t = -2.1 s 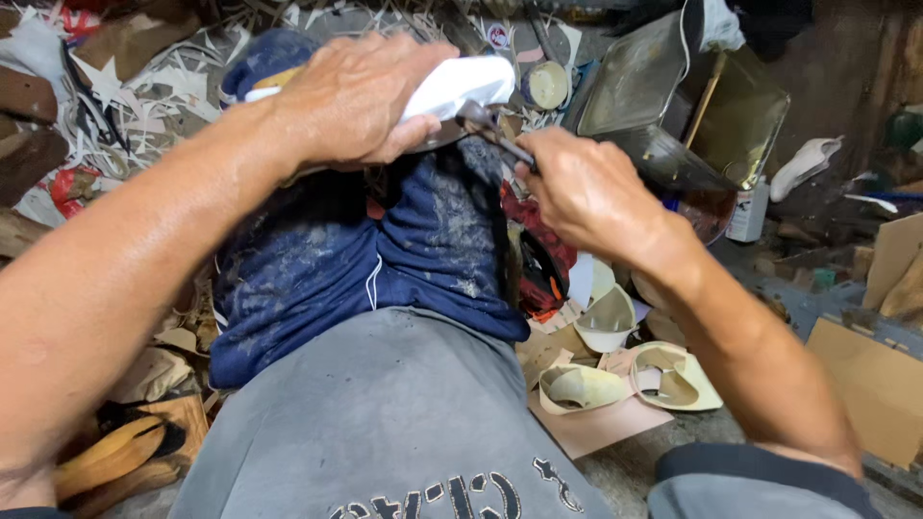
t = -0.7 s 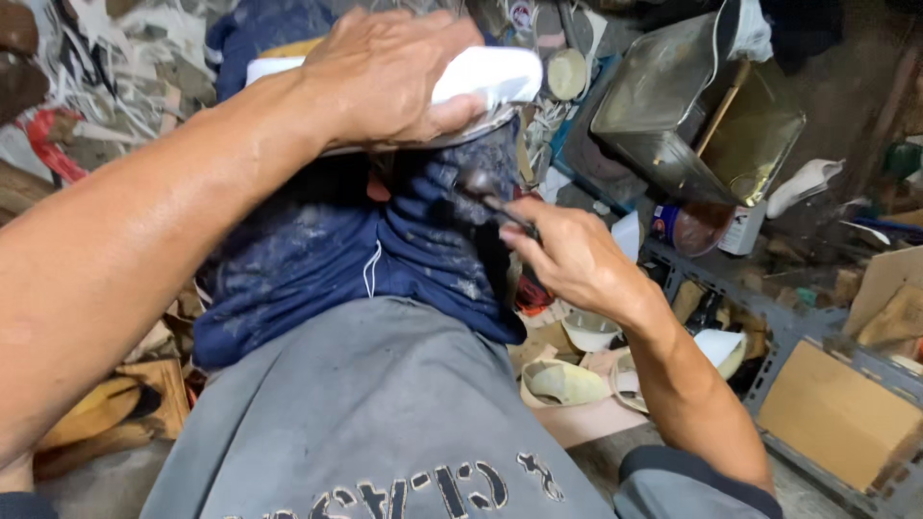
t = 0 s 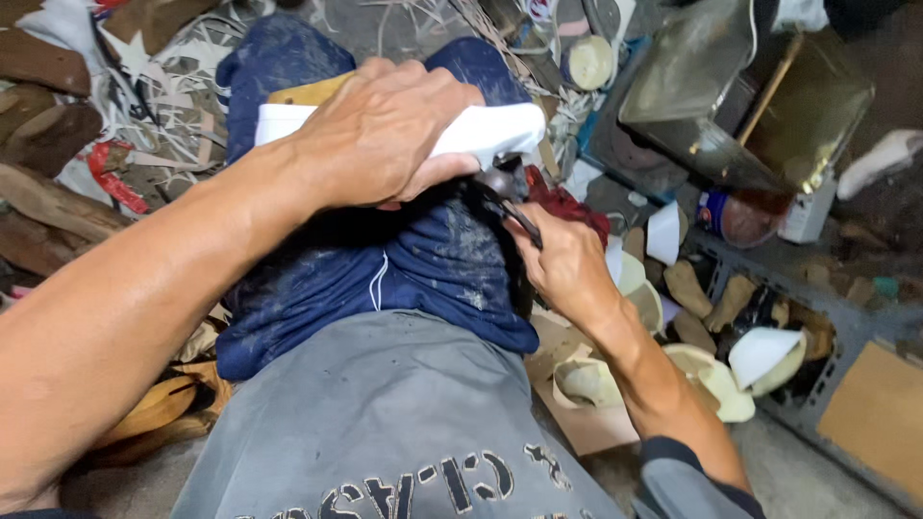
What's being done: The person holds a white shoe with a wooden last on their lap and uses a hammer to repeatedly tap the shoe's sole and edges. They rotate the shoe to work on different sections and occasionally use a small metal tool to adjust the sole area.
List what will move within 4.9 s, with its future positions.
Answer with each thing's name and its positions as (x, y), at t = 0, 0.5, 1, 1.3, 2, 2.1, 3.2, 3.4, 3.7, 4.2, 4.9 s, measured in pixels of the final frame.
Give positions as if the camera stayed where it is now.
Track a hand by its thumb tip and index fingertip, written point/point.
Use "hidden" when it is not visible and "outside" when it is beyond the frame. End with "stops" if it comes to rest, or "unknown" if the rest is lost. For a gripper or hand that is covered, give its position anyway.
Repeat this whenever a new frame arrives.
white shoe on wooden last: (418, 133) (411, 123) (382, 120) (384, 127) (392, 138) (383, 139) (401, 128) (405, 126) (406, 120) (407, 123) (414, 161)
metal pincers: (515, 212) (475, 322) (471, 266) stops
cobbler's hammer with wooden handle: hidden outside outside (612, 139) (567, 156) (568, 159) (467, 204) (445, 199) (441, 212) (569, 132) (567, 168)
left hand: (474, 167)/(473, 115) (480, 128)/(440, 111) (452, 113)/(453, 61) (447, 129)/(472, 74) (441, 154)/(478, 78) (446, 158)/(485, 75) (438, 54)/(465, 64) (435, 54)/(463, 64) (433, 45)/(462, 53) (436, 33)/(462, 51) (427, 105)/(459, 116)
right hand: (516, 228)/(515, 219) (490, 319)/(483, 253) outside (539, 97)/(540, 128) (476, 122)/(483, 77) (472, 122)/(476, 80) (418, 189)/(392, 119) (396, 181)/(406, 190) (389, 197)/(410, 194) (519, 140)/(518, 171) (528, 184)/(519, 143)

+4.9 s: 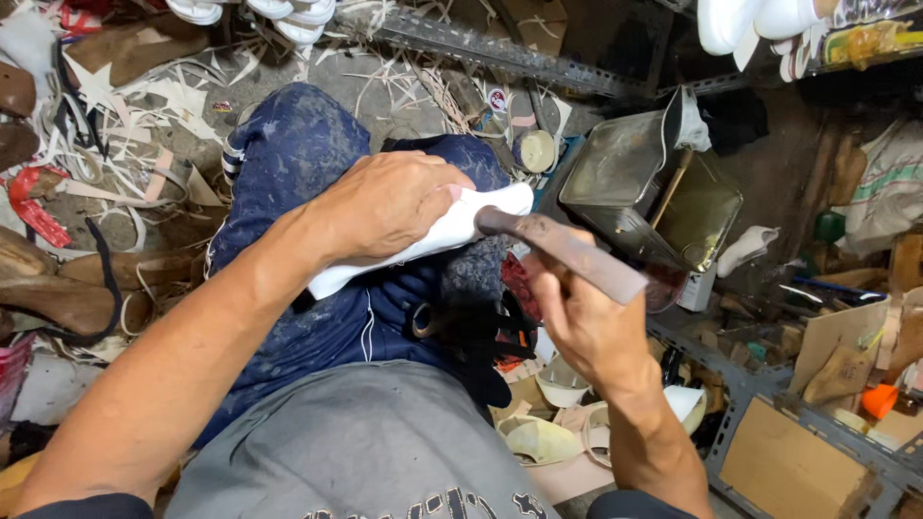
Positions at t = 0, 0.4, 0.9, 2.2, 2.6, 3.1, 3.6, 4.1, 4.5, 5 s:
white shoe on wooden last: (430, 234) (431, 233) (421, 228) (398, 231) (391, 237) (419, 246) (425, 244) (401, 216) (399, 210) (392, 237)
cobbler's hammer with wooden handle: (562, 252) (646, 217) (496, 307) hidden (605, 1) stops
left hand: (451, 190)/(469, 199) (438, 187)/(469, 163) (392, 139)/(436, 94) (328, 268)/(332, 212) (340, 281)/(358, 228) (364, 282)/(384, 254) (368, 278)/(392, 255) (372, 257)/(360, 192) (376, 270)/(356, 189) (390, 308)/(385, 255)
right hand: (538, 264)/(530, 231) (610, 233)/(599, 241) (472, 315)/(478, 318) unknown

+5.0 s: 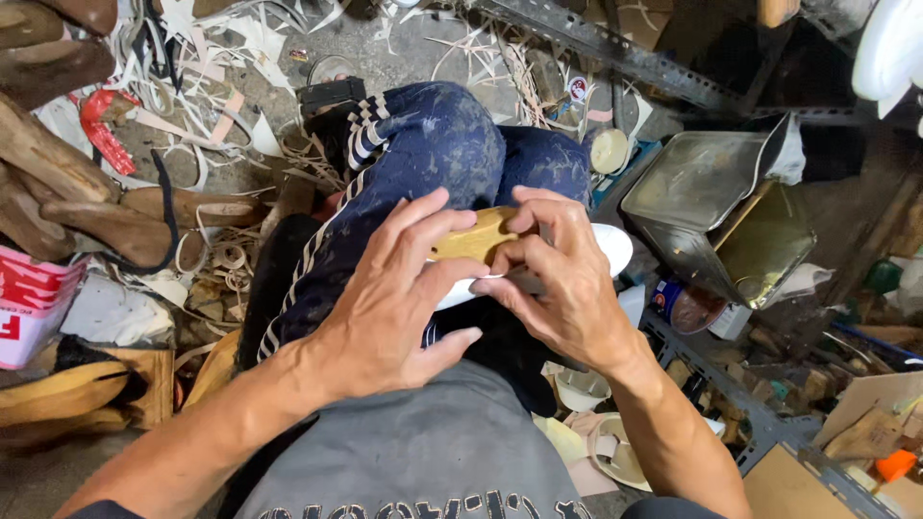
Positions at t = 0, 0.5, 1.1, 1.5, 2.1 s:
left hand: (472, 318)/(480, 265) (476, 260)/(478, 254) (476, 271)/(471, 219) (470, 243)/(451, 192) (470, 230)/(452, 189)
right hand: (480, 283)/(501, 261) (502, 266)/(518, 252) (499, 272)/(506, 173) (635, 253)/(647, 218) (557, 246)/(583, 200)

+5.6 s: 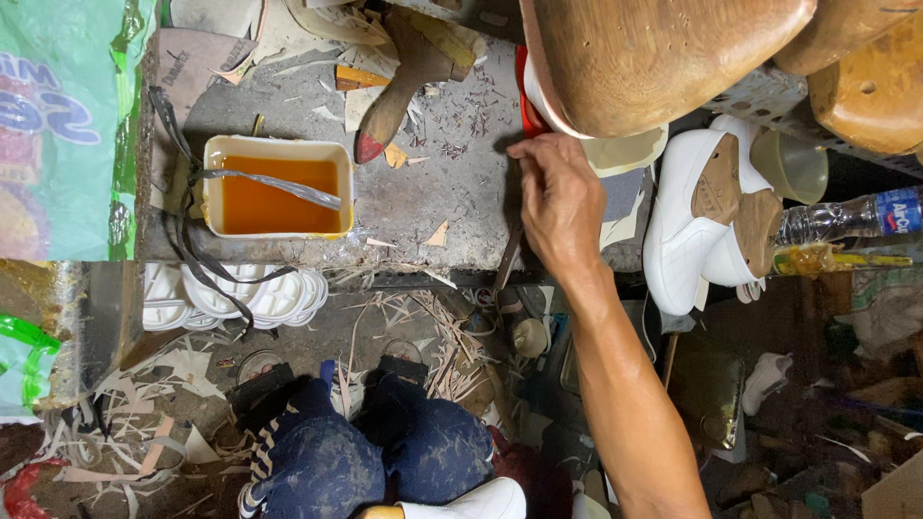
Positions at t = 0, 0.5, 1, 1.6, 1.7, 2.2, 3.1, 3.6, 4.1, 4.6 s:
right hand: (523, 159)/(509, 152) (498, 183)/(495, 179) (495, 203)/(493, 204) (481, 185)/(482, 176) (478, 180)/(480, 171) (542, 372)/(533, 385) outside outside stops

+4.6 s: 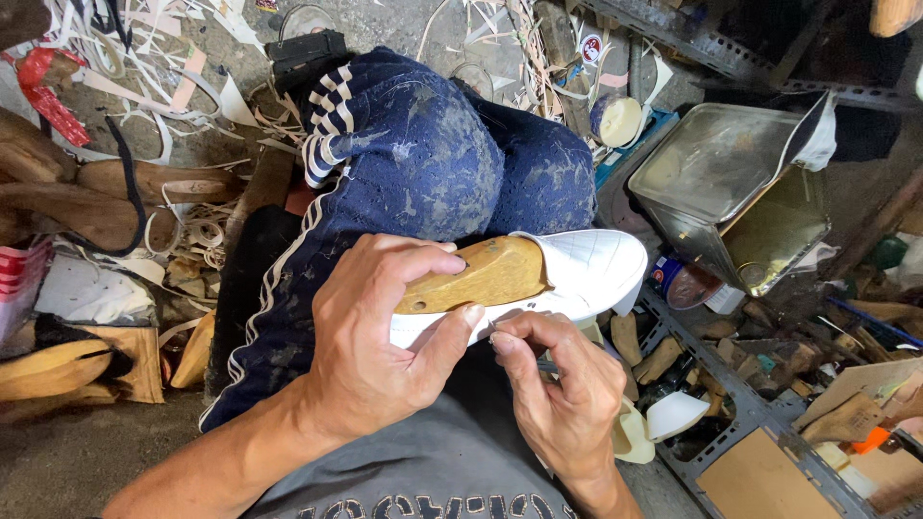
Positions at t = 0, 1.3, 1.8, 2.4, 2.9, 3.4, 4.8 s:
white shoe on wooden last: (516, 281) (509, 279) (507, 289) (497, 297) (497, 290) (497, 293) (512, 500)
cobbler's hammer with wooden handle: (894, 17) (894, 17) (894, 17) (753, 234) (661, 375) (602, 332) outside
small nail: (493, 324) hidden (487, 312) (477, 316) (480, 310) hidden hidden
left hand: (470, 300)/(453, 261) (472, 303)/(456, 265) (459, 293)/(440, 245) (448, 296)/(426, 242) (461, 289)/(429, 238) (458, 289)/(428, 233) outside/(513, 512)
right hand: (509, 334)/(510, 335) (499, 331)/(501, 333) (854, 96)/(805, 132) outside (603, 394)/(600, 371) (573, 361)/(570, 312) outside

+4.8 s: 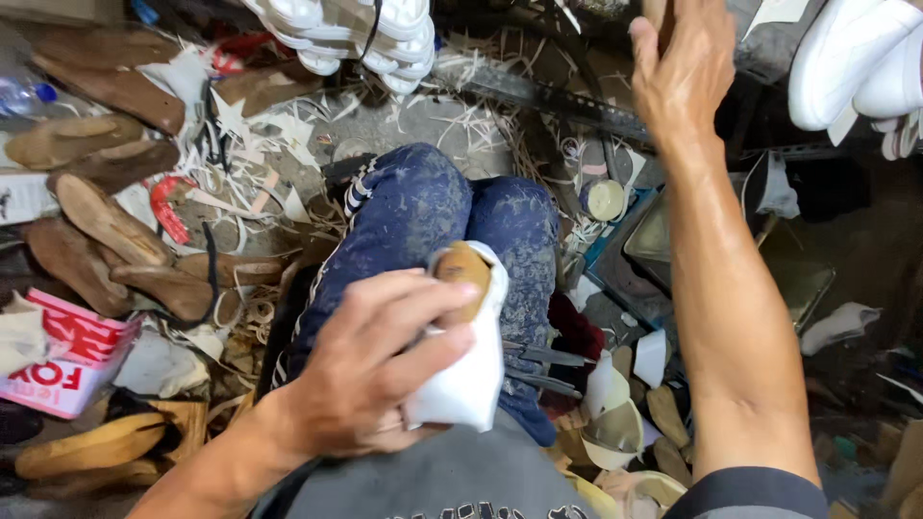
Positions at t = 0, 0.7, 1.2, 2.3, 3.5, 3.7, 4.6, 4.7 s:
white shoe on wooden last: (461, 339) (501, 402) (449, 341) (498, 312) (503, 309) (502, 310) (524, 286) (517, 283)
metal pincers: (537, 366) (519, 366) (507, 366) (612, 368) (575, 340) (581, 335) (575, 316) (567, 321)
left hand: (465, 431)/(456, 329) (492, 446)/(438, 384) (465, 403)/(429, 257) (520, 297)/(523, 231) (555, 235)/(540, 254) (555, 238)/(542, 258) (519, 297)/(533, 242) (512, 296)/(525, 242)
right hand: (641, 22)/outside (559, 336)/(561, 312) (515, 384)/(520, 368) (594, 387)/(573, 370) (589, 362)/(562, 335) (588, 355)/(564, 334) (633, 343)/(611, 303) (623, 342)/(610, 329)

